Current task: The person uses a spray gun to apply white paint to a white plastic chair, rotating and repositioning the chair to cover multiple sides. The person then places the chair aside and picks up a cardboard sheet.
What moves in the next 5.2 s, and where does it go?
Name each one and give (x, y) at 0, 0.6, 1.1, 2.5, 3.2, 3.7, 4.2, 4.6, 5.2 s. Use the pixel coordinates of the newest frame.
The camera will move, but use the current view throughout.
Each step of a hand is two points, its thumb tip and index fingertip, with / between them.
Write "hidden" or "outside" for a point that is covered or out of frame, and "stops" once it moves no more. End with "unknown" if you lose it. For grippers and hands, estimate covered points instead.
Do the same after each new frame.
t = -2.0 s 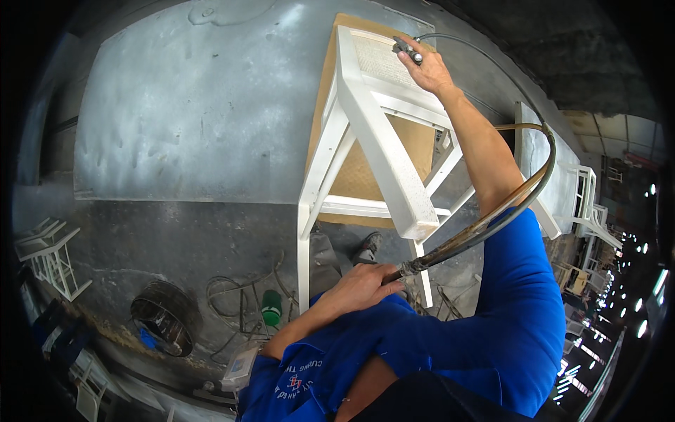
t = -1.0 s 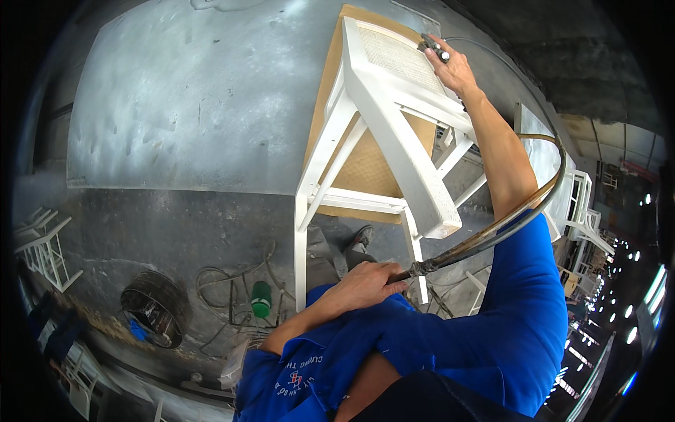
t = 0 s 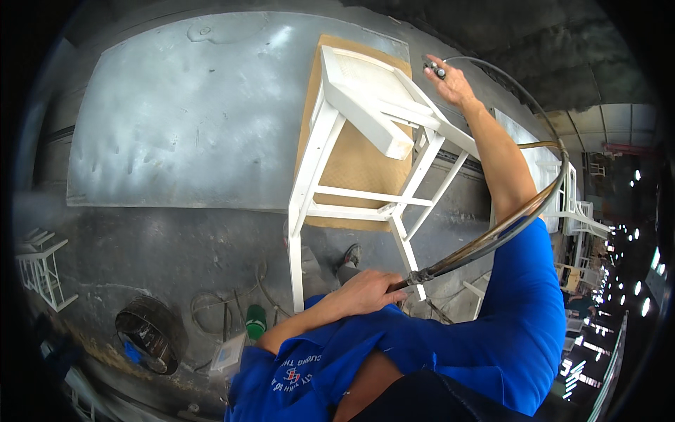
metal spray gun: (435, 69) (399, 58) (428, 69) (484, 222) (496, 243) (506, 239) (489, 225) (465, 251) (505, 233)
dark spray hose bundle: (527, 216) (490, 187) (534, 251) (449, 373) (463, 354) (485, 333) (495, 301) (500, 303) (497, 310)
left hand: (405, 296)/(393, 285) (391, 293)/(382, 286) (393, 303)/(390, 295) (379, 324)/(377, 321) (409, 319)/(406, 315) (441, 321)/(446, 317) (451, 320)/(456, 312) stops
right hand: (424, 69)/(427, 57) (391, 62)/(395, 50) (416, 75)/(412, 50) (476, 224)/(491, 203) (491, 247)/(504, 226) (505, 244)/(505, 226) (487, 230)/(490, 214) (463, 255)/(464, 240) (501, 237)/(509, 221)

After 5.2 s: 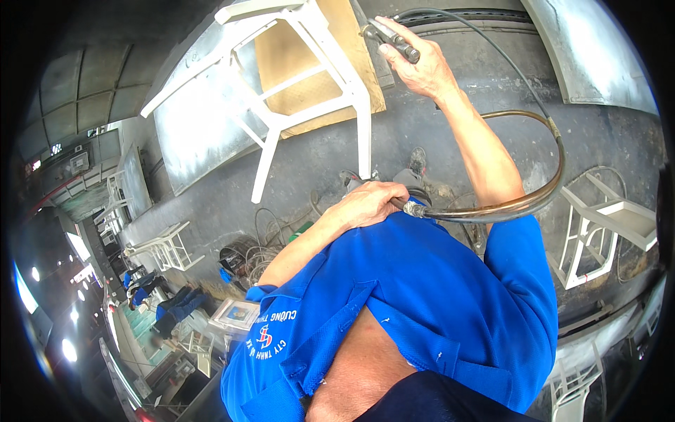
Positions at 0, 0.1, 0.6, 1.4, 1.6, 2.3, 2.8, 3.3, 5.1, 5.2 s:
metal spray gun: (391, 41) (394, 43) (412, 105) (417, 155) (417, 168) (236, 160) (279, 136) (237, 68) (331, 182) (327, 185)
dark spray hose bundle: (517, 208) (519, 210) (520, 215) (520, 287) (509, 308) (406, 305) (378, 325) (404, 253) (325, 296) (325, 296)
left hand: (402, 209)/(402, 200) (401, 209)/(402, 200) (399, 211)/(403, 201) (395, 212)/(402, 207) (389, 215)/(397, 211) (306, 222)/(316, 224) (297, 219)/(301, 216) (306, 215)/(307, 213) (272, 235)/(275, 236) (272, 236)/(276, 236)
right hand: (381, 51)/(377, 21) (384, 52)/(381, 22) (408, 112)/(406, 89) (409, 165)/(406, 129) (408, 175)/(410, 142) (232, 176)/(235, 143) (269, 146)/(276, 110) (228, 83)/(233, 51) (324, 182)/(337, 167) (319, 185)/(332, 170)

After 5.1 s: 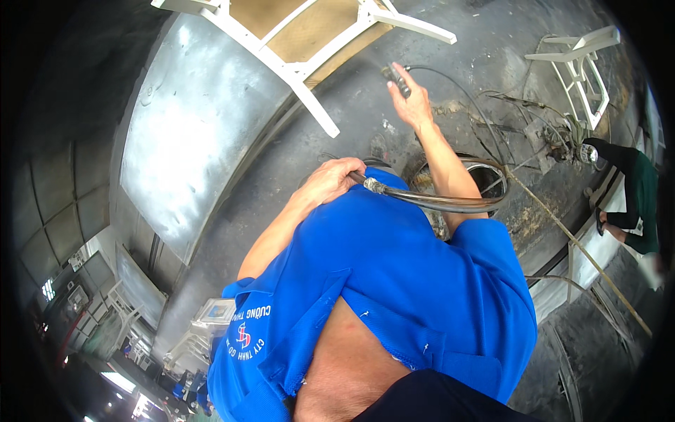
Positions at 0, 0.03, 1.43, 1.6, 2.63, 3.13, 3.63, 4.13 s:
metal spray gun: (397, 79) (394, 84) (282, 112) (248, 111) (255, 119) (249, 95) (194, 95) (257, 129)
dark spray hose bundle: (464, 205) (464, 204) (357, 284) (347, 284) (295, 261) (297, 241) (296, 244) (295, 261)
left hand: (355, 181)/(361, 177) (356, 181)/(362, 176) (262, 169)/(270, 169) (260, 171)/(268, 172) (233, 191)/(236, 190) stops
right hand: (390, 82)/(395, 61) (387, 87)/(392, 66) (268, 120)/(287, 88) (236, 121)/(252, 86) (249, 123)/(255, 101) (241, 101)/(249, 79) (191, 98)/(186, 75) (250, 134)/(259, 112)

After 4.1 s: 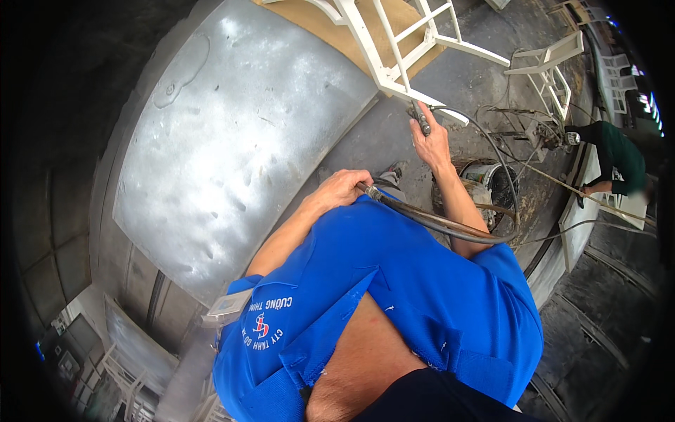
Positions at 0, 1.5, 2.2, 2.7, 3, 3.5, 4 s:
metal spray gun: (419, 117) (418, 86) (422, 87) (459, 120) (481, 102) (487, 87) (498, 111)
dark spray hose bundle: (472, 234) (467, 233) (445, 245) (460, 239) (482, 216) (501, 197) (505, 213)
left hand: (363, 189)/(368, 185) (360, 191)/(360, 188) (351, 190)/(357, 187) (382, 173)/(383, 169) (416, 156)/(414, 151) (435, 141)/(431, 140) (445, 146)/(438, 144)
right hand: (411, 121)/(418, 103) (409, 88)/(418, 69) (409, 93)/(422, 70) (452, 121)/(459, 105) (476, 101)/(481, 88) (483, 86)/(484, 75) (496, 109)/(497, 101)

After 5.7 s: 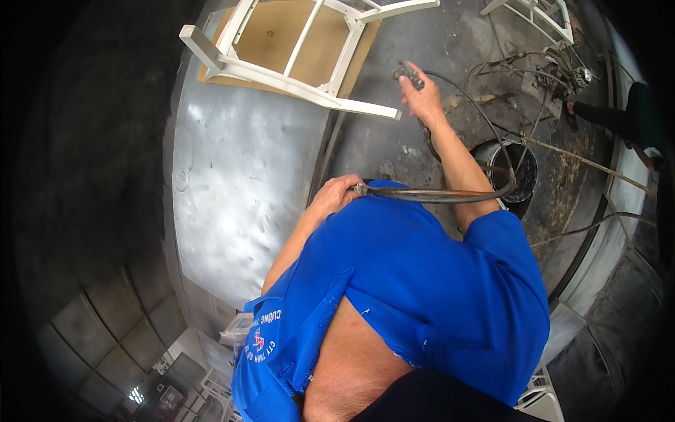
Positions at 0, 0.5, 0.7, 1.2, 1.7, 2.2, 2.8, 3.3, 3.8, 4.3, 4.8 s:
metal spray gun: (409, 76) (437, 86) (453, 107) (484, 198) (425, 285) (404, 324) (434, 309) (388, 51) (362, 19) outside (344, 22)
dark spray hose bundle: (466, 196) (474, 224) (470, 243) (452, 310) (378, 285) (451, 303) (400, 376) (449, 209) (427, 163) (383, 122) (404, 193)
left hand: (365, 189)/(363, 187) (365, 196)/(369, 189) (372, 199)/(380, 191) (391, 228)/(401, 224) (366, 257)/(379, 256) (440, 293)/(443, 284) (409, 221)/(408, 220) (281, 163)/(284, 166) (285, 175)/(289, 179) (282, 168)/(285, 172) (293, 175)/(296, 181)
right hand: (402, 78)/(405, 63) (431, 90)/(436, 72) (445, 111)/(454, 88) (474, 201)/(495, 180) (413, 283)/(439, 271) (396, 324)/(416, 316) (425, 310)/(445, 298) (374, 55)/(390, 31) (349, 22)/(362, 1) (278, 4)/outside (331, 29)/(341, 2)

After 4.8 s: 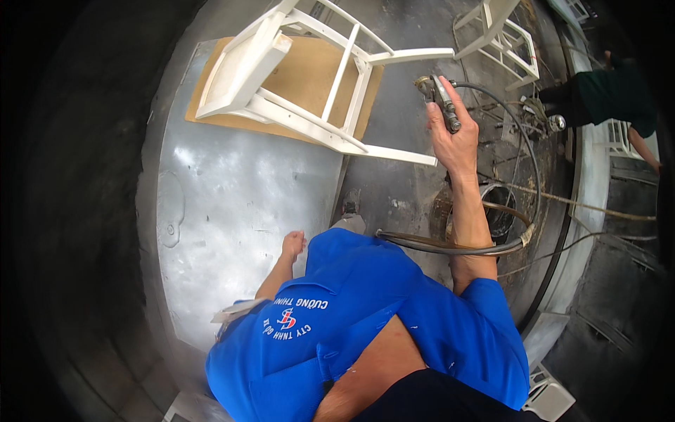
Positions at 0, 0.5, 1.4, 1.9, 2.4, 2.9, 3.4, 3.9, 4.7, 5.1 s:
metal spray gun: (441, 101) (382, 101) (423, 161) (430, 229) (418, 316) (422, 352) (435, 385) hidden hidden hidden
dark spray hose bundle: (494, 250) (511, 259) (493, 327) (473, 353) (454, 395) outside outside (406, 401) (448, 346) hidden
left hand: (302, 231)/(304, 236) (309, 209)/(311, 211) (309, 219)/(311, 222) (311, 238)/(311, 241) (318, 259)/(320, 261) (454, 338)/(453, 333) (460, 371)/(461, 366) (442, 349)/(440, 344) (347, 214)/(343, 212) (326, 226)/(331, 232)
right hand: (429, 105)/(438, 80) (370, 117)/(361, 82) (408, 179)/(406, 132) (416, 243)/(422, 203) (408, 324)/(416, 300) (411, 354)/(430, 342) (425, 397)/(438, 389) (420, 408)/(421, 402) (423, 348)/(416, 348) (467, 267)/(462, 269)

